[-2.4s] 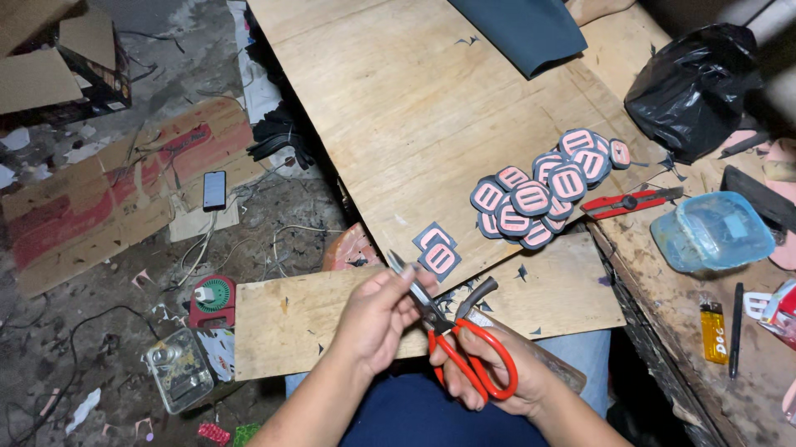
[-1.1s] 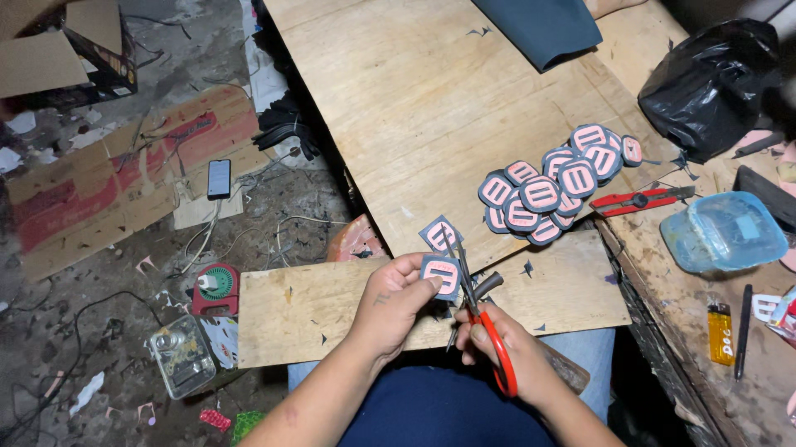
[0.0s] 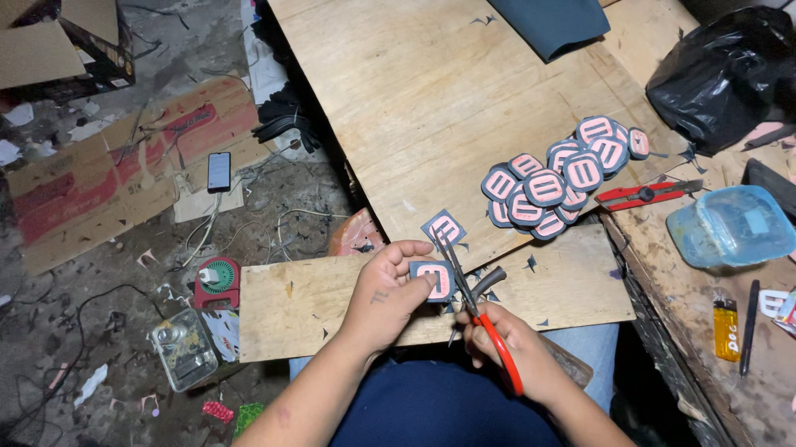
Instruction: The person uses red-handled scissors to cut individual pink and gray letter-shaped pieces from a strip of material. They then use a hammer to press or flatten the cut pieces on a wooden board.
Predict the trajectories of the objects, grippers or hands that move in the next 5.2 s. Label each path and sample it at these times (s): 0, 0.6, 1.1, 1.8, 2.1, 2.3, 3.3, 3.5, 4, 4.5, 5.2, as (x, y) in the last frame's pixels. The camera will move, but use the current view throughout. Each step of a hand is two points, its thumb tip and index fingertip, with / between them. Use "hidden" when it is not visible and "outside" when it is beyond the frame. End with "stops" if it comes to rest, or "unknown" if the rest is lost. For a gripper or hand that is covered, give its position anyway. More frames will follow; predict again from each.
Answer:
pink and gray letter piece: (432, 281) (435, 284) (425, 278) (432, 285) (426, 284) (423, 279) (420, 277) (414, 271) (423, 277) (424, 279) (420, 284)
left hand: (430, 279)/(432, 251) (432, 283)/(431, 253) (420, 274)/(414, 250) (435, 285)/(429, 258) (428, 280)/(422, 255) (423, 275)/(416, 250) (419, 273)/(416, 256) (417, 272)/(415, 259) (427, 275)/(426, 261) (429, 278)/(426, 257) (421, 281)/(417, 253)
right hand: (473, 331)/(458, 323) (473, 332)/(461, 323) (477, 338)/(468, 336) (470, 334)/(458, 326) (478, 336)/(466, 335) (477, 339)/(468, 337) (475, 340)/(468, 339) (474, 342)/(467, 337) (475, 338)/(465, 336) (469, 336)/(456, 333) (476, 341)/(469, 343)

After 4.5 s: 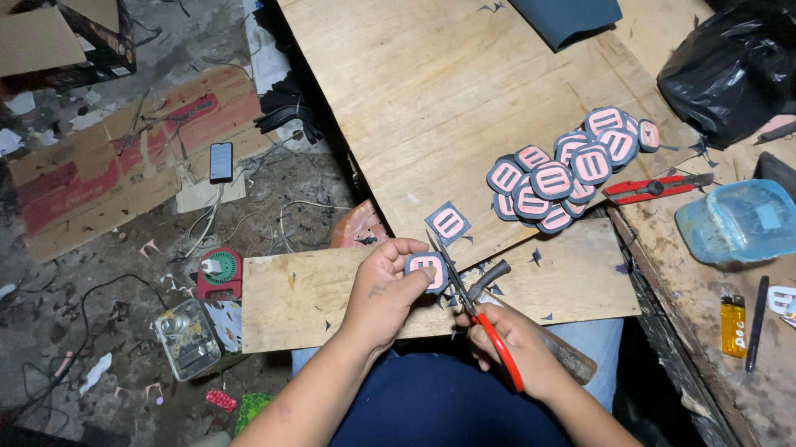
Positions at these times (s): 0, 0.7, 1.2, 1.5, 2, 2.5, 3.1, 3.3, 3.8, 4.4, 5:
red-handled scissors: (475, 314) (481, 321) (510, 319) (543, 305) (493, 310) (499, 310) (500, 310) (489, 312) (497, 313) (493, 312) (494, 321)
pink and gray letter piece: (427, 272) (423, 276) (445, 265) (522, 190) (512, 199) stops
pink and gray letter piece: (448, 222) (448, 222) (448, 222) (448, 222) (448, 222) (448, 224) (445, 247) (455, 260) (454, 260) (457, 269) (449, 274)
left hand: (431, 271)/(429, 250) (424, 274)/(420, 246) (448, 264)/(443, 243) (509, 192)/(495, 166) (459, 232)/(464, 230) (454, 240)/(438, 206) (454, 249)/(448, 234) (463, 263)/(456, 248) (462, 265)/(454, 246) (460, 274)/(470, 267) (450, 279)/(460, 277)
right hand: (471, 329)/(458, 326) (479, 335)/(471, 336) (510, 329)/(490, 334) (554, 318)/(514, 315) (526, 316)/(475, 337) (523, 318)/(480, 336) (496, 320)/(477, 318) (482, 324)/(468, 319) (497, 324)/(479, 325) (490, 326)/(472, 318) (493, 337)/(481, 333)

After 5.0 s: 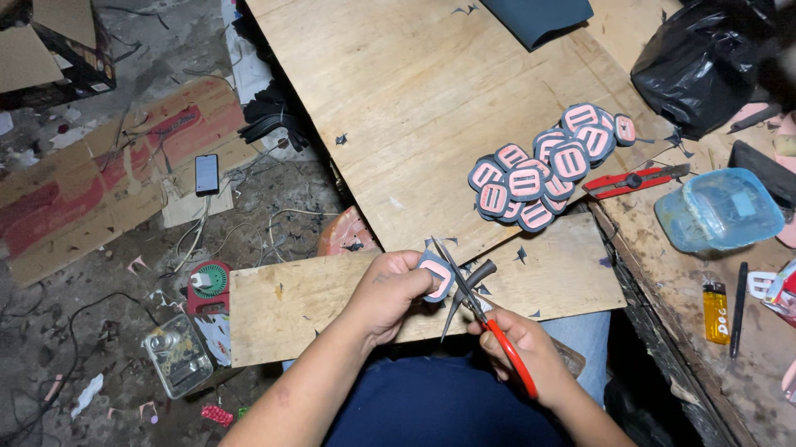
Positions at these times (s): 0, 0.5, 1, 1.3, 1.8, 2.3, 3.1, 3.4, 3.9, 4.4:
red-handled scissors: (484, 320) (478, 320) (482, 322) (479, 319) (481, 319) (480, 321) (478, 321) (482, 324) (534, 312) (690, 288)
pink and gray letter piece: (434, 277) (432, 277) (431, 280) (433, 277) (434, 283) (428, 279) (435, 286) (432, 287) (409, 289) (393, 302)
left hand: (437, 281)/(447, 278) (437, 282)/(444, 268) (435, 281)/(443, 270) (438, 278)/(445, 269) (440, 282)/(448, 275) (432, 280)/(440, 279) (441, 287)/(446, 276) (438, 289)/(446, 282) (413, 290)/(420, 269) (389, 290)/(390, 278)
right hand: (483, 337)/(472, 333) (476, 337)/(464, 328) (482, 337)/(472, 339) (476, 335)/(465, 331) (478, 334)/(466, 331) (478, 337)/(470, 336) (473, 336)/(460, 327) (480, 336)/(468, 337) (528, 334)/(541, 320) (685, 314)/(720, 308)

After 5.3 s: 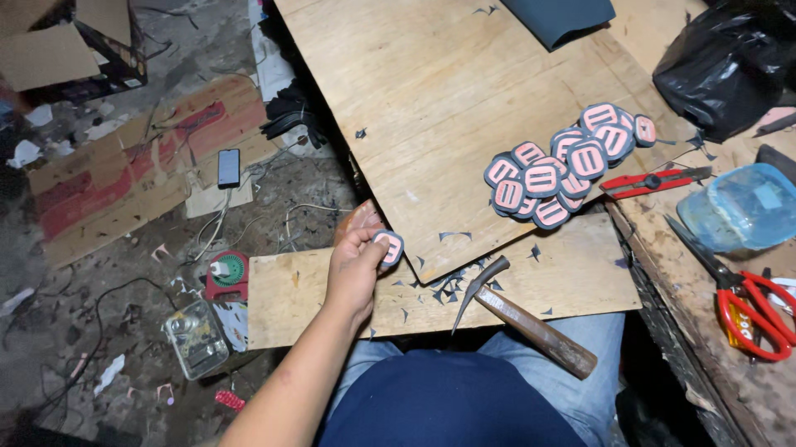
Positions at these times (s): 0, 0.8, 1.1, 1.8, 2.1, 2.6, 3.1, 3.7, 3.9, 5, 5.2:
pink and gray letter piece: (388, 248) (387, 212) (387, 208) (375, 198) (382, 189) (390, 188) (393, 194) (393, 199) stops
wooden-handled hammer: (527, 325) (527, 325) (527, 325) (529, 318) (496, 326) (489, 201) (439, 165) (384, 137) (398, 148) (382, 138) (372, 137)
left hand: (385, 241)/(385, 237) (393, 208)/(388, 203) (393, 206)/(389, 203) (383, 196)/(381, 191) (382, 189)/(380, 178) (391, 186)/(385, 176) (388, 193)/(390, 188) (387, 190)/(384, 187) (387, 190)/(382, 191) stops

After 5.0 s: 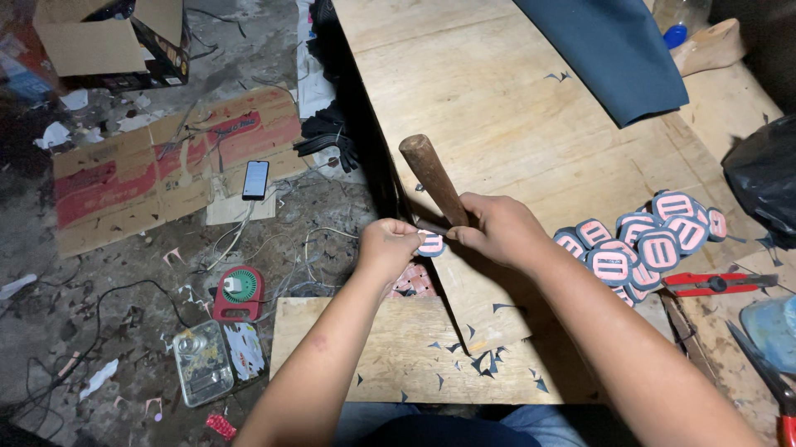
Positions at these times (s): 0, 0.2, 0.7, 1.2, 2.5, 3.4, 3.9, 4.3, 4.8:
wooden-handled hammer: (438, 187) (427, 185) (414, 184) (410, 186) (423, 185) (423, 192) (417, 189) (429, 193) (428, 194)

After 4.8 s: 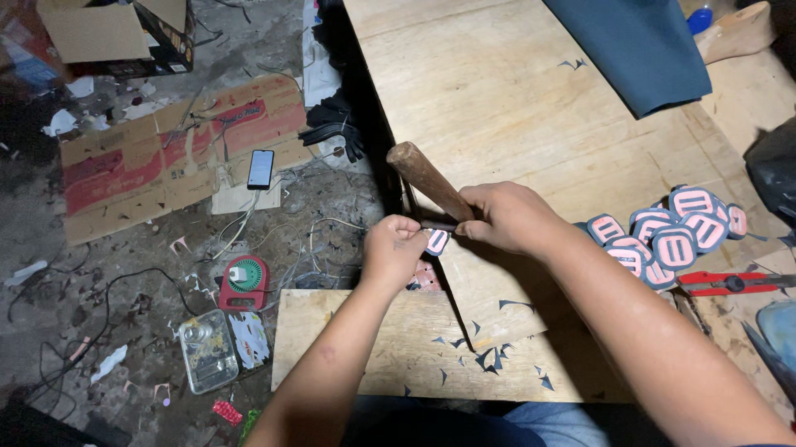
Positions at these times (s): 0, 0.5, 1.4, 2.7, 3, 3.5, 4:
wooden-handled hammer: (434, 186) (435, 181) (435, 179) (413, 182) (421, 181) (460, 170) (460, 199)
right hand: (460, 233)/(466, 215) (460, 232)/(462, 211) (458, 232)/(465, 213) (450, 225)/(450, 206) (457, 227)/(461, 208) (458, 224)/(463, 200) (462, 243)/(468, 223)

